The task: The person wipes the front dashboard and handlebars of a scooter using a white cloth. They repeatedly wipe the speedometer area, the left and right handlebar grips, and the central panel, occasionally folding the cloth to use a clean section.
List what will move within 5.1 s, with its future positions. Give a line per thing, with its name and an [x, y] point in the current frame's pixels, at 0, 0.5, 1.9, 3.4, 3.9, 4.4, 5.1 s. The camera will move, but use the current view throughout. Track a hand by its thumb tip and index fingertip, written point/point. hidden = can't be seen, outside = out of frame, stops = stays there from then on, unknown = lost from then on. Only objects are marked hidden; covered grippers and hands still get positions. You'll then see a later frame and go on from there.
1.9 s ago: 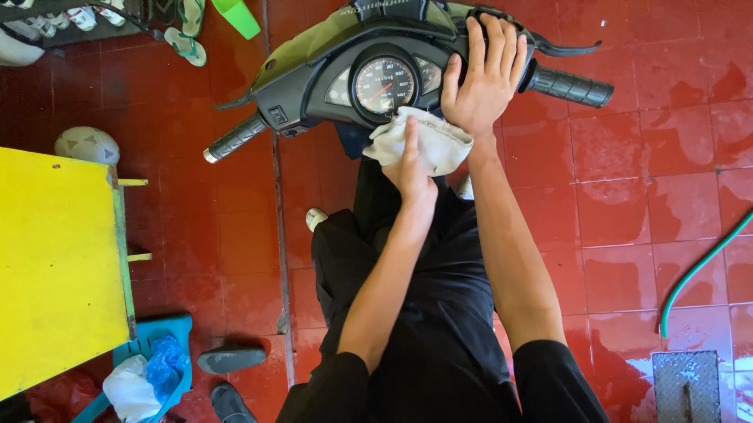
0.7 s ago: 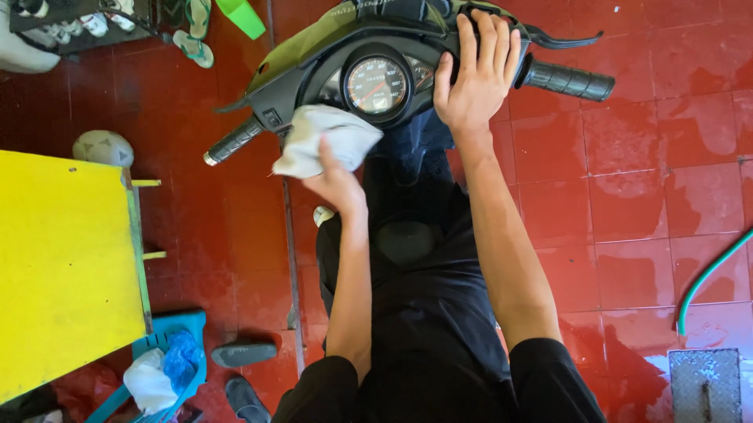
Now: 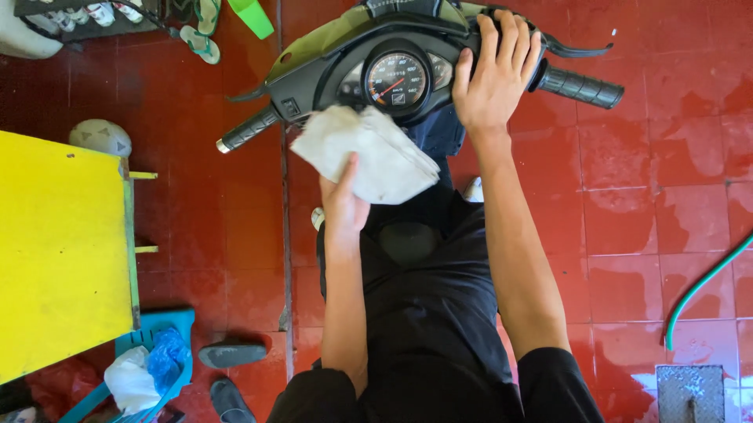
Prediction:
white cloth: [367, 154] [384, 176] [374, 195] [394, 206] [399, 212] [440, 188] [407, 186]
left hand: [354, 161]/[346, 139] [365, 170]/[375, 154] [382, 213]/[369, 210] [385, 189]/[374, 153] [393, 197]/[377, 183] [433, 189]/[410, 186] [350, 159]/[367, 155]
right hand: [464, 50]/[483, 14] [420, 171]/[413, 162] [399, 200]/[401, 173] [416, 214]/[419, 200] [405, 186]/[406, 188] [444, 172]/[448, 160] [471, 171]/[498, 146]

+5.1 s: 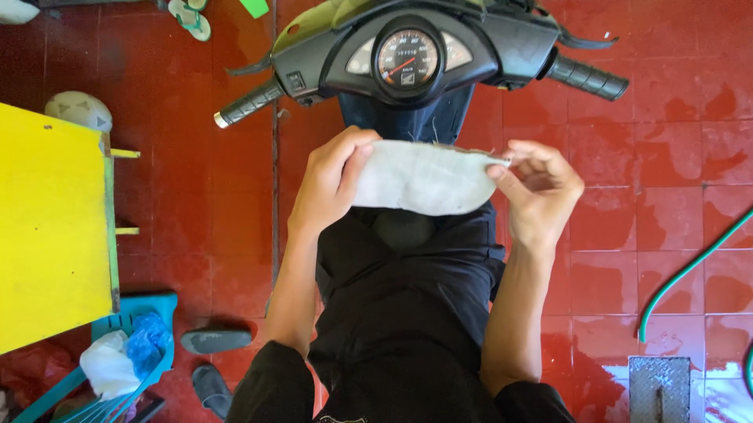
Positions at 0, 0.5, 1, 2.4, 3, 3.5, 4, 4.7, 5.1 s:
white cloth: [424, 177] [401, 186] [389, 184] [419, 187] [427, 177] [432, 175] [426, 182] [426, 199] [420, 187]
left hand: [370, 146]/[388, 143] [386, 154]/[381, 174] [364, 143]/[363, 164] [381, 186]/[376, 157] [392, 187]/[386, 167] [386, 166]/[390, 155] [403, 198]/[377, 140] [400, 199]/[393, 173] [386, 182]/[382, 180]
right hand: [487, 166]/[516, 141] [477, 165]/[449, 175] [469, 194]/[461, 200] [454, 187]/[484, 168] [461, 188]/[467, 176] [470, 142]/[468, 132] [459, 186]/[466, 167] [467, 178]/[468, 173] [448, 154]/[405, 157]

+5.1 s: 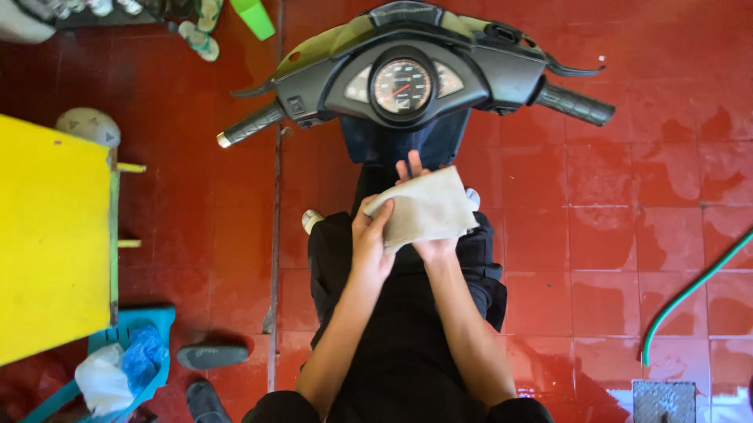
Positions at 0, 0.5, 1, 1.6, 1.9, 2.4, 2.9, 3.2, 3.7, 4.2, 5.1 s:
white cloth: [424, 208] [417, 226] [416, 214] [497, 176] [459, 78] [406, 117] [503, 178] [532, 68] [436, 113] [429, 180] [365, 214]
left hand: [391, 203]/[387, 200] [392, 206]/[383, 192] [403, 201]/[381, 167] [381, 192]/[367, 179] [372, 140]/[350, 117] [397, 47]/[395, 24] [385, 50]/[384, 27] [388, 50]/[389, 31] [384, 46]/[390, 25] [388, 198]/[385, 184] [355, 237]/[355, 210]
right hand: [452, 177]/[410, 179] [458, 208]/[423, 202] [435, 230]/[429, 211] [508, 195]/[506, 177] [448, 129]/[457, 78] [390, 162]/[393, 111] [512, 190]/[516, 182] [499, 106]/[534, 62] [405, 152]/[420, 109] [440, 180]/[438, 179] [381, 228]/[387, 218]

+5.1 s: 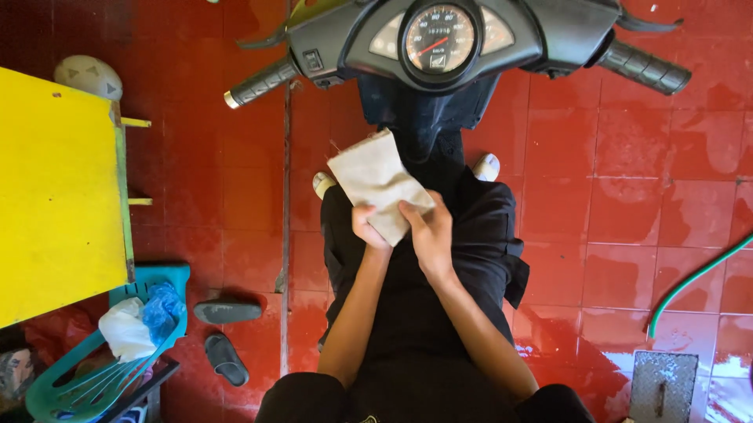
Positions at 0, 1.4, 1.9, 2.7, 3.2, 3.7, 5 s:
white cloth: [379, 186] [320, 46] [342, 66] [324, 33] [384, 72] [414, 130] [323, 108]
left hand: [366, 208]/[366, 178] [341, 93]/[307, 38] [358, 106]/[344, 47] [344, 90]/[310, 10] [414, 104]/[401, 61] [417, 175]/[416, 126] [342, 160]/[298, 106]
right hand: [399, 207]/[406, 195] [471, 68]/[497, 4] [460, 63]/[499, 6] [455, 70]/[494, 14] [455, 68]/[494, 13] [457, 67]/[494, 14] [450, 76]/[484, 20]

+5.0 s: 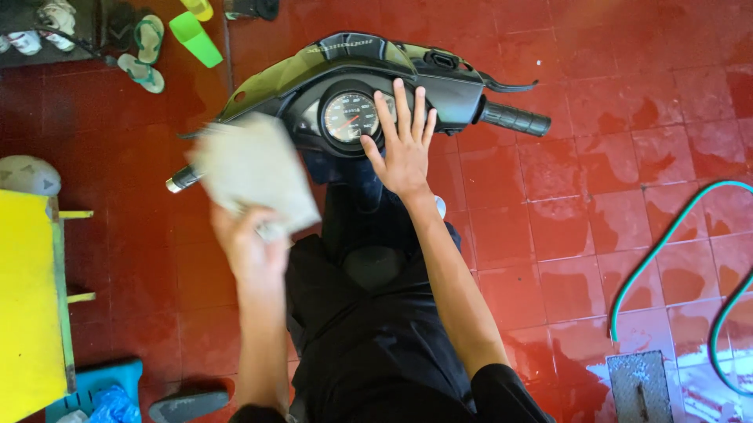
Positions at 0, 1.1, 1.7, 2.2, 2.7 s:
white cloth: [255, 174] [326, 163] [398, 306] [413, 211] [341, 92]
left hand: [277, 216]/[232, 175] [338, 204]/[335, 152] [384, 298]/[405, 277] [290, 141]/[280, 113] [296, 118]/[279, 83]
right hand: [360, 137]/[377, 95] [362, 141]/[378, 98] [420, 303]/[410, 270] [421, 207]/[438, 196] [334, 131]/[317, 90]

